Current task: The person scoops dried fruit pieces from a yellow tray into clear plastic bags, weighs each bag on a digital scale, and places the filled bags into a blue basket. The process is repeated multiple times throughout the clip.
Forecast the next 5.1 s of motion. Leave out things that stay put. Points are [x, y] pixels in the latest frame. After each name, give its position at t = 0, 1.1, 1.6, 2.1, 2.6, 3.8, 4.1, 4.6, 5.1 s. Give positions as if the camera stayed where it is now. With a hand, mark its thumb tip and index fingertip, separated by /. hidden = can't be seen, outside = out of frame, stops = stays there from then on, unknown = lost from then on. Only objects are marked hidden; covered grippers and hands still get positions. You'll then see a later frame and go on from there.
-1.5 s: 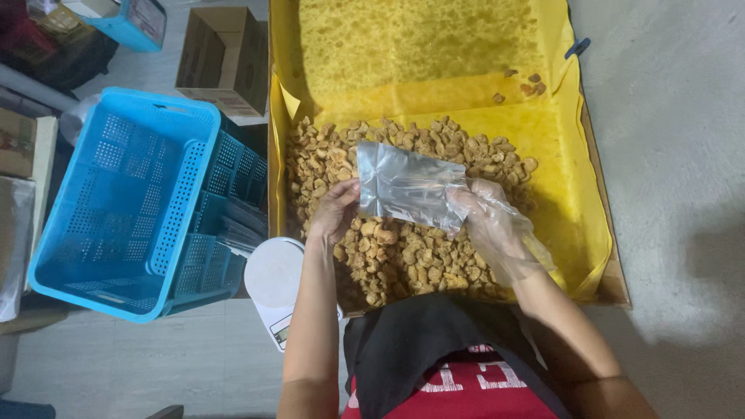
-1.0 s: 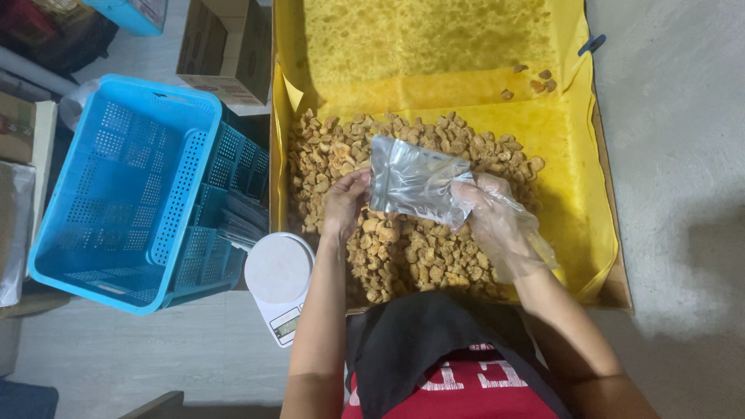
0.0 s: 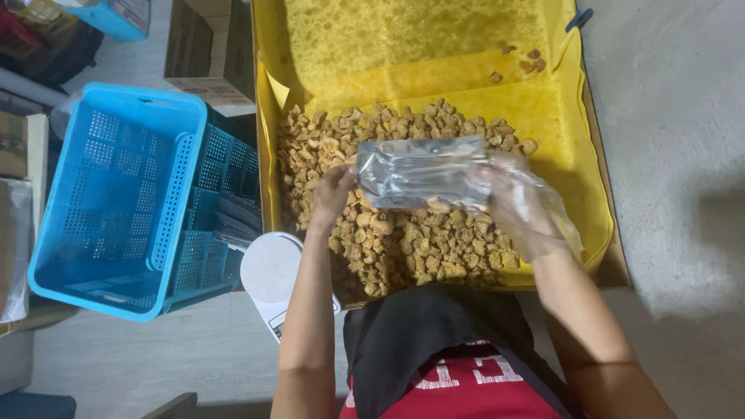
clear plastic pouch: [421, 175] [357, 171] [367, 173] [370, 199] [441, 199] [427, 177] [385, 183] [389, 200] [447, 184]
handful of dried fruit pieces: hidden hidden hidden hidden hidden hidden hidden [485, 218] [476, 158]
left hand: [352, 168]/[355, 169] [340, 182]/[338, 146] [345, 188]/[350, 150] [345, 218]/[348, 176] [439, 215]/[425, 175] [412, 189]/[426, 156] [364, 200]/[374, 157] [374, 222]/[378, 172] [445, 204]/[431, 158]
right hand: [475, 170]/[472, 156] [443, 211]/[447, 181] [551, 215]/[552, 208] [494, 201]/[479, 201] [558, 134]/[508, 134] [540, 218]/[555, 213] [502, 223]/[501, 236] [505, 188]/[478, 196] [530, 163]/[503, 126]

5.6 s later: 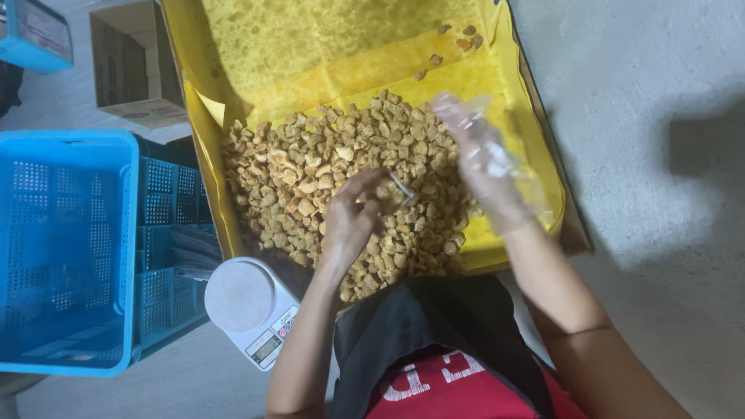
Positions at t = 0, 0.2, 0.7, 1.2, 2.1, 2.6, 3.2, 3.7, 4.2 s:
clear plastic pouch: [390, 194] [360, 205] [323, 205] [337, 212] [366, 192] [330, 202] [314, 229] [295, 233] [315, 233]
handful of dried fruit pieces: hidden hidden hidden [437, 166] [366, 191] hidden hidden hidden hidden
left hand: [369, 209]/[381, 179] [344, 210]/[359, 181] [310, 228]/[307, 185] [323, 236]/[319, 185] [354, 207]/[350, 167] [313, 207]/[314, 167] [294, 243]/[304, 202] [276, 252]/[279, 216] [303, 254]/[302, 209]
right hand: [491, 127]/[458, 105] [504, 145]/[506, 118] [474, 150]/[485, 144] [465, 136]/[441, 139] [390, 168]/[357, 142] [429, 169]/[431, 114] [470, 169]/[472, 150] [435, 189]/[432, 165] [427, 193]/[418, 158]

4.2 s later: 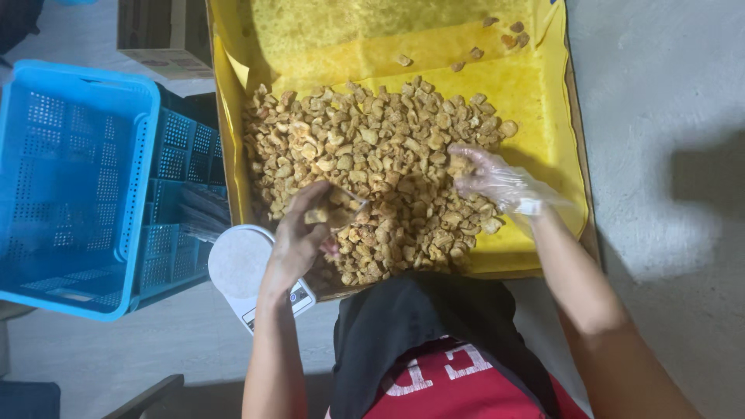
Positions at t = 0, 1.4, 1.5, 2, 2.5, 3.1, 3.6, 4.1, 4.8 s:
clear plastic pouch: [338, 211] [192, 276] [187, 282] [172, 277] [182, 273] [193, 268] [191, 268] [234, 132] [279, 150]
left hand: [323, 231]/[327, 185] [154, 300]/[142, 267] [144, 304]/[135, 276] [137, 290]/[117, 287] [162, 289]/[143, 284] [156, 274]/[155, 280] [179, 284]/[167, 283] [152, 101]/[151, 115] [227, 140]/[238, 118]
right hand: [454, 188]/[450, 151] [388, 199]/[380, 172] [382, 200]/[374, 174] [386, 200]/[380, 176] [382, 204]/[374, 178] [388, 200]/[383, 176] [378, 204]/[374, 183] [320, 166]/[295, 154] [349, 177]/[326, 164]

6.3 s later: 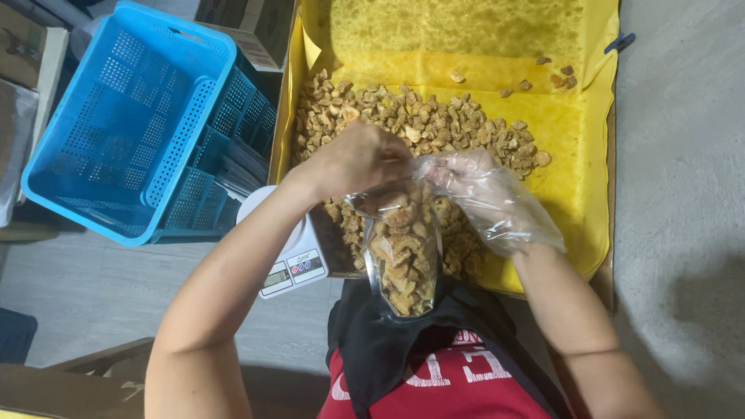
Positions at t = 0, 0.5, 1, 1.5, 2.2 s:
clear plastic pouch: [402, 239] [408, 238] [389, 236] [217, 133] [223, 128]
left hand: [414, 167]/[410, 166] [387, 198]/[373, 196] [356, 181]/[362, 177] [177, 131]/[182, 109] [201, 116]/[198, 103]
right hand: [428, 175]/[419, 177] [435, 173]/[425, 169] [395, 158]/[391, 168] [392, 117]/[379, 122] [339, 126]/[348, 134]

